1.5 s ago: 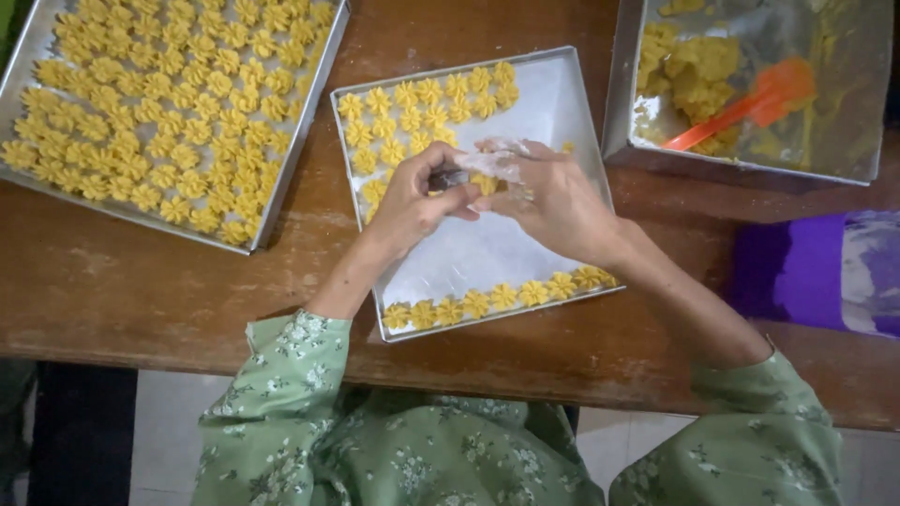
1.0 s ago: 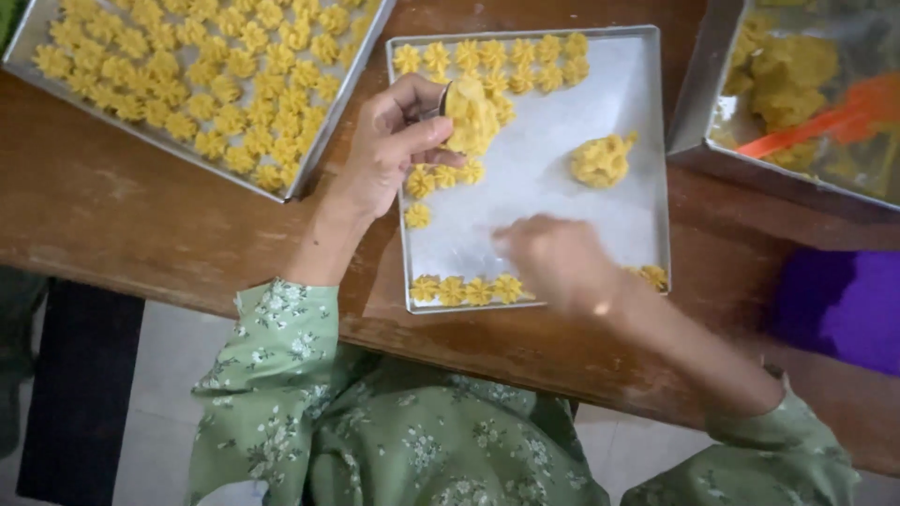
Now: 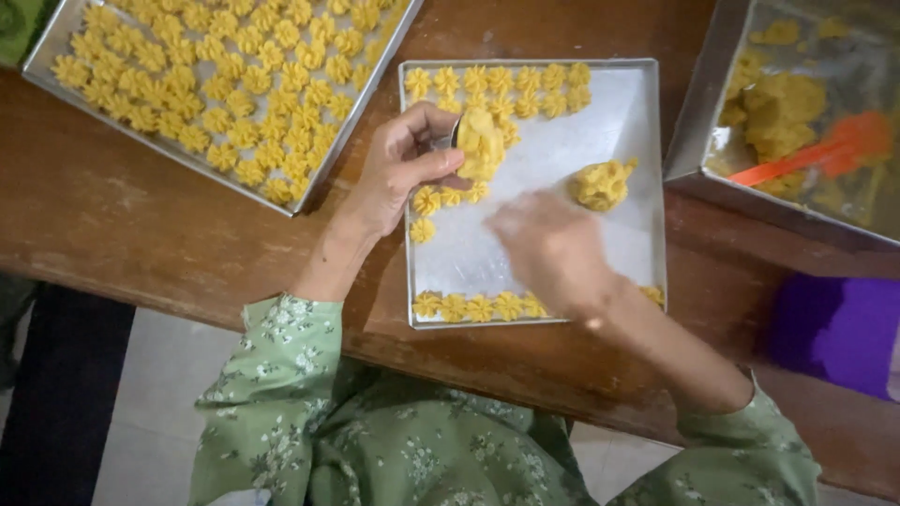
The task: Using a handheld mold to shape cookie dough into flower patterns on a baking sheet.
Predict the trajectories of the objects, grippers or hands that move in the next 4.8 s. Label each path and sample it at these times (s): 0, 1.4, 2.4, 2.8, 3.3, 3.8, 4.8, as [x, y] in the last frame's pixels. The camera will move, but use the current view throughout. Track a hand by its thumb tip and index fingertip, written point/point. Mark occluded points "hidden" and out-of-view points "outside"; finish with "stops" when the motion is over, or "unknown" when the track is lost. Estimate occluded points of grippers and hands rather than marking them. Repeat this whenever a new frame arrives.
metal cone cookie mold filled with yellow dough: [472, 142] [491, 197] [428, 249] [423, 247] [418, 250] [422, 246] [526, 192]
left hand: [466, 155]/[467, 127] [489, 216]/[489, 187] [418, 245]/[411, 175] [414, 248]/[410, 179] [418, 251]/[418, 180] [413, 250]/[410, 186] [543, 219]/[540, 173]
right hand: [497, 239]/[494, 234] [507, 194]/[513, 190] [444, 244]/[434, 241] [429, 237]/[426, 229] [428, 245]/[418, 229] [432, 244]/[414, 234] [538, 189]/[550, 176]

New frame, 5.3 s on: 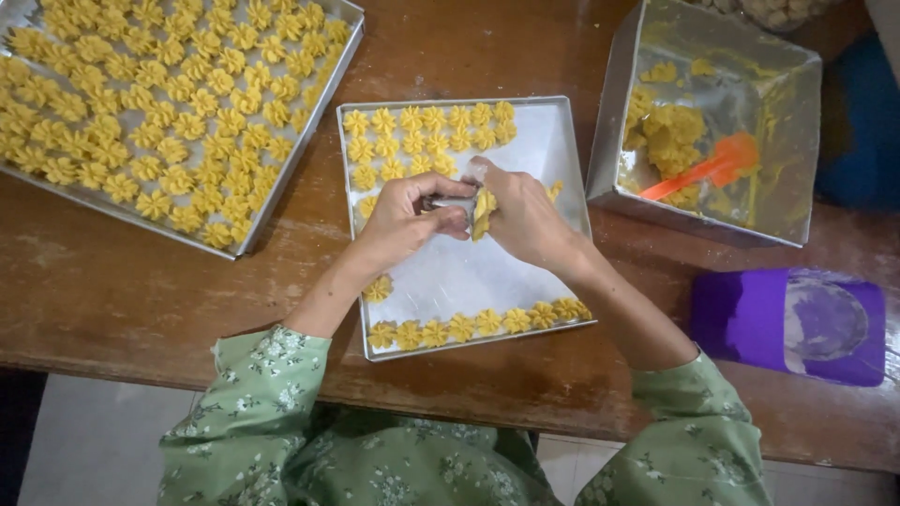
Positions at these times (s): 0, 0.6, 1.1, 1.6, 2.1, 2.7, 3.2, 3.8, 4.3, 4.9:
metal cone cookie mold filled with yellow dough: [465, 211] [452, 193] [456, 201] [435, 252] [403, 309] [395, 304] [401, 316] [398, 304] [393, 303] [389, 305]
left hand: [467, 212]/[472, 188] [437, 187]/[446, 170] [443, 194]/[450, 176] [420, 258]/[416, 200] [382, 303]/[387, 237] [380, 308]/[375, 246] [381, 315]/[381, 246] [380, 302]/[372, 239] stops
right hand: [473, 210]/[469, 194] [459, 211]/[454, 168] [470, 220]/[472, 142] [442, 274]/[424, 229] [402, 319]/[417, 311] [410, 304]/[404, 303] [387, 333]/[393, 324] [409, 293]/[387, 294] [410, 296]/[394, 292] [402, 293]/[387, 294]

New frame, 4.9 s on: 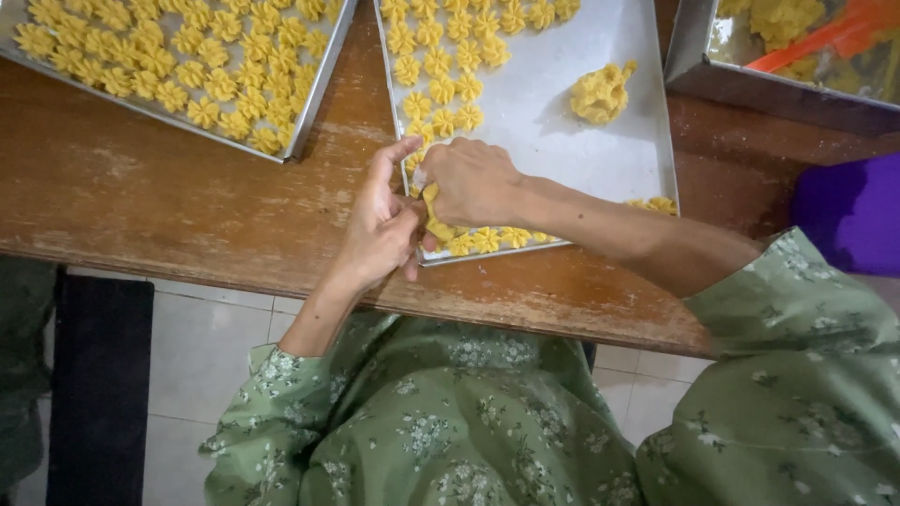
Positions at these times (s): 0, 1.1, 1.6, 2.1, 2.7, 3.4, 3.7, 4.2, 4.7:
metal cone cookie mold filled with yellow dough: [435, 211] [479, 152] [480, 143] [504, 119] [531, 83] [481, 38] [478, 39] [479, 41] [491, 54]
left hand: [424, 200]/[415, 138] [439, 149]/[445, 134] [453, 165]/[446, 156] [444, 124]/[452, 113] [529, 90]/[529, 67] [470, 51]/[472, 31] [467, 52]/[471, 30] [468, 54]/[470, 32] [477, 70]/[482, 40]
right hand: [448, 201]/[433, 204] [499, 162]/[461, 164] [502, 149]/[462, 149] [515, 134]/[481, 121] [554, 83]/[535, 55] [533, 186]/[477, 179] [523, 197]/[469, 184] [486, 189]/[479, 185] [481, 61]/outside

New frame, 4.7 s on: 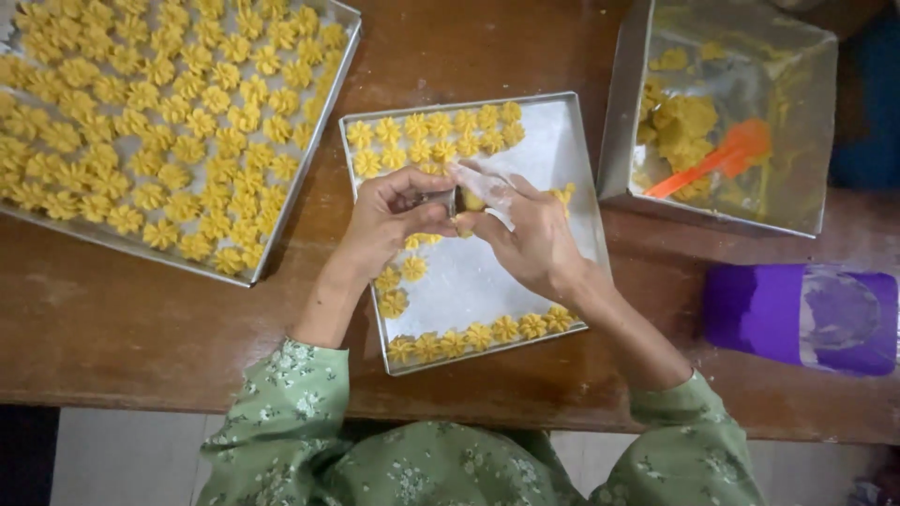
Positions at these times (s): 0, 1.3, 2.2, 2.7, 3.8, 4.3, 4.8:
metal cone cookie mold filled with yellow dough: [461, 202] [436, 288] [409, 328] [404, 327] [409, 326] [483, 250] [493, 238]
left hand: [447, 209]/[450, 180] [418, 286]/[421, 224] [390, 329]/[381, 263] [386, 326]/[374, 262] [395, 331]/[384, 256] [473, 252]/[482, 225] [497, 246]/[500, 219]
right hand: [455, 217]/[456, 169] [439, 303]/[423, 266] [413, 329]/[399, 310] [417, 319]/[387, 316] [425, 318]/[404, 315] [484, 243]/[483, 223] [498, 236]/[487, 219]

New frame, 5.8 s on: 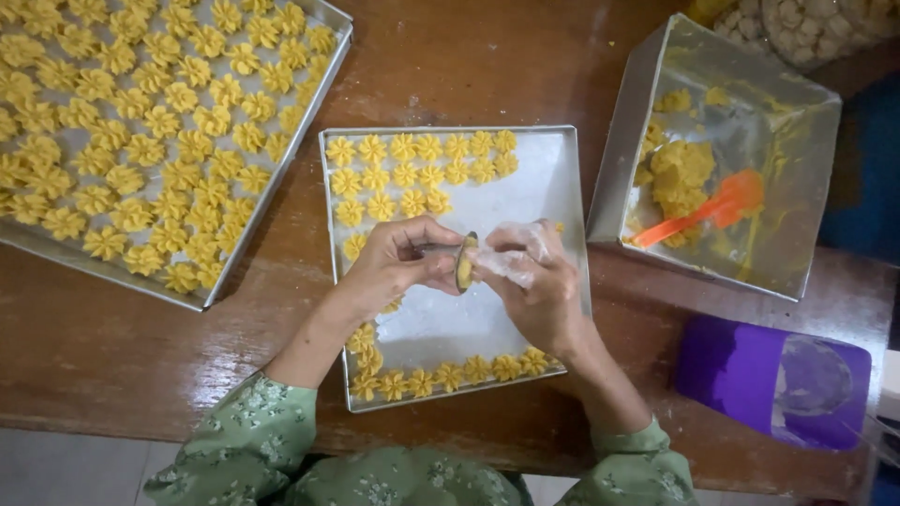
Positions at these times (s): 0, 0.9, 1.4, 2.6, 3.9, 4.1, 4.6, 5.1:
metal cone cookie mold filled with yellow dough: [458, 260] [435, 246] [355, 213] [344, 130] [370, 264] [364, 251] [342, 301] [335, 295]
small square baking tray, partly filled with cookies: [457, 263] [457, 263] [455, 266] [440, 233] [463, 228] stops
left hand: [455, 260]/[462, 237] [435, 249]/[439, 220] [347, 220]/[333, 197] [338, 132]/[333, 119] [366, 260]/[369, 221] [337, 244]/[336, 205] [313, 293]/[300, 215] [303, 295]/[276, 224]
right hand: [470, 262]/[470, 251] [549, 250]/[559, 235] [566, 289]/[563, 282] [534, 323]/[531, 315] [367, 274]/[370, 208] [353, 271]/[355, 240] [346, 307]/[335, 292] [348, 288]/[353, 289]

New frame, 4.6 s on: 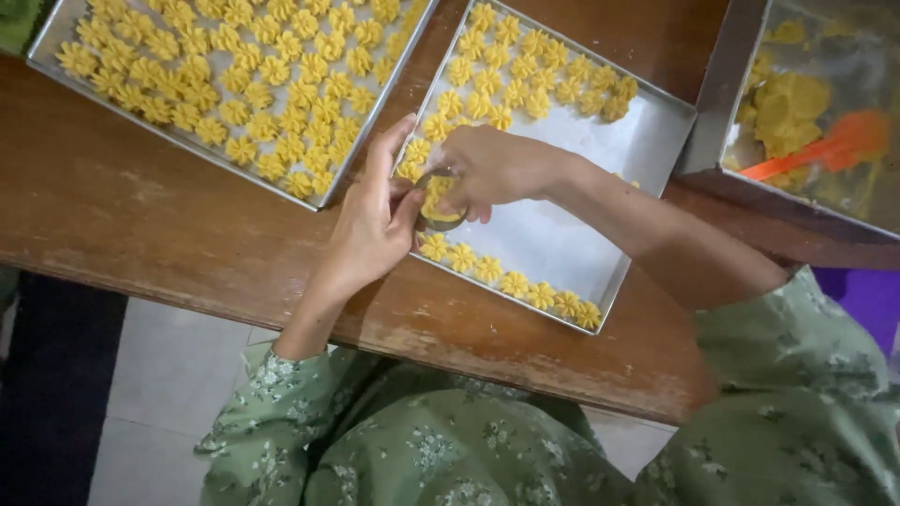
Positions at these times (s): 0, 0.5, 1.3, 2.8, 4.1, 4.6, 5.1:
metal cone cookie mold filled with yellow dough: [440, 200] [429, 205] [422, 208] [447, 196] [489, 154] [524, 154] [524, 148]
left hand: [419, 184]/[416, 103] [404, 197]/[387, 125] [404, 198]/[387, 125] [423, 226]/[426, 152] [455, 164]/[464, 135] [521, 165]/[521, 130] [511, 155]/[521, 130]
right hand: [441, 209]/[430, 199] [437, 205]/[442, 206] [435, 199]/[431, 201] [462, 200]/[445, 199] [488, 142]/[474, 145] [521, 139]/[519, 127] [566, 163]/[543, 102]

